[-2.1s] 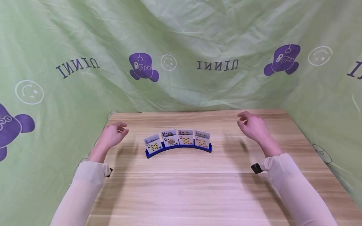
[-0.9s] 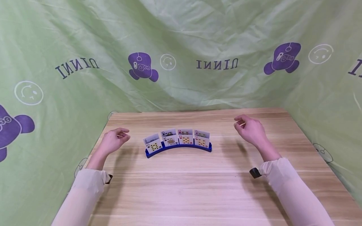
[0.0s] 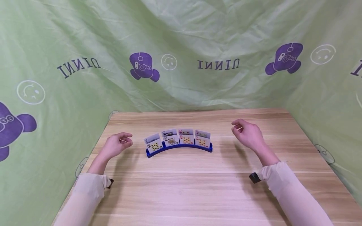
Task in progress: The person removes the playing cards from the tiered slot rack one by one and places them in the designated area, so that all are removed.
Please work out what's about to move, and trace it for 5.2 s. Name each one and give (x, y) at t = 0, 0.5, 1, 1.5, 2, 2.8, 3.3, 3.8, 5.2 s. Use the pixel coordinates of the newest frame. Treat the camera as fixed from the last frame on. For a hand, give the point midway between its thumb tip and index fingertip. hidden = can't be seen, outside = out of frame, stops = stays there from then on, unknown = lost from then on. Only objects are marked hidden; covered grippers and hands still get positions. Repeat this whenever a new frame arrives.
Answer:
left hand: (131, 139) (131, 143) (133, 145) (134, 148) (136, 150) (140, 154) (141, 155) (142, 156) (145, 156)
right hand: (234, 126) (234, 127) (233, 129) (232, 130) (231, 132) (228, 136) (224, 139) (221, 142) (215, 143)

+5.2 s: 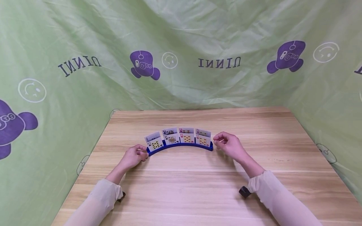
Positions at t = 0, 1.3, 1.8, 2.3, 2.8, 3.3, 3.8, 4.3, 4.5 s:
seven of hearts playing card: (203, 141) (202, 142) (205, 143) (209, 146) (216, 146) (223, 143) (224, 136) (222, 133) (221, 133)
right hand: (215, 142) (211, 142) (213, 140) (216, 140) (223, 139) (230, 135) (230, 129) (229, 126) (227, 126)

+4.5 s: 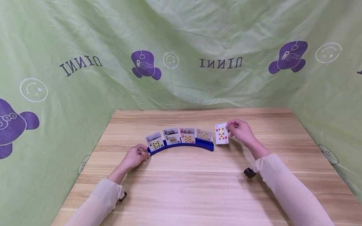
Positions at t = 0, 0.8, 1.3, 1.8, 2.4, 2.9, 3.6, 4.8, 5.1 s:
right hand: (228, 126) (228, 126) (229, 129) (230, 129) (229, 128) (227, 128) (224, 129) (218, 133) (216, 134)

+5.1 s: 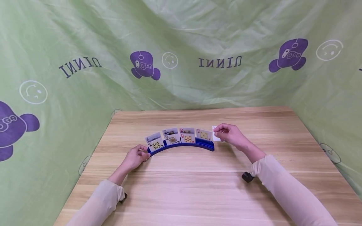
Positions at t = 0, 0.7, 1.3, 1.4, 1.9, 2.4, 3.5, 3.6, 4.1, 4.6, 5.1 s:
five of diamonds playing card: (204, 135) (204, 135) (204, 135) (205, 135) (206, 133) (209, 132) (219, 131) (219, 131) (223, 130) (228, 130) (230, 131)
right hand: (216, 134) (212, 135) (212, 135) (212, 135) (214, 132) (217, 129) (226, 123) (226, 123) (230, 122) (234, 122) (236, 124)

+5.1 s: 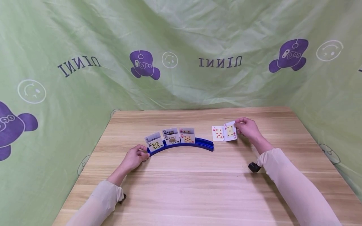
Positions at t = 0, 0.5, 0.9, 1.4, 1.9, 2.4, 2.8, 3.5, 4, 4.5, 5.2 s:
right hand: (236, 124) (239, 126) (240, 127) (241, 128) (239, 128) (236, 127) (234, 126) (228, 127) (226, 127) (222, 128) (217, 130)

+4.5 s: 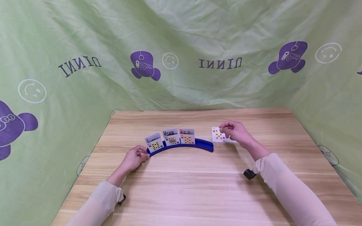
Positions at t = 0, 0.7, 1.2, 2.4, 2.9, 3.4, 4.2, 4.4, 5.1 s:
right hand: (221, 129) (217, 131) (214, 132) (205, 137) (201, 137) (199, 138) (195, 138) stops

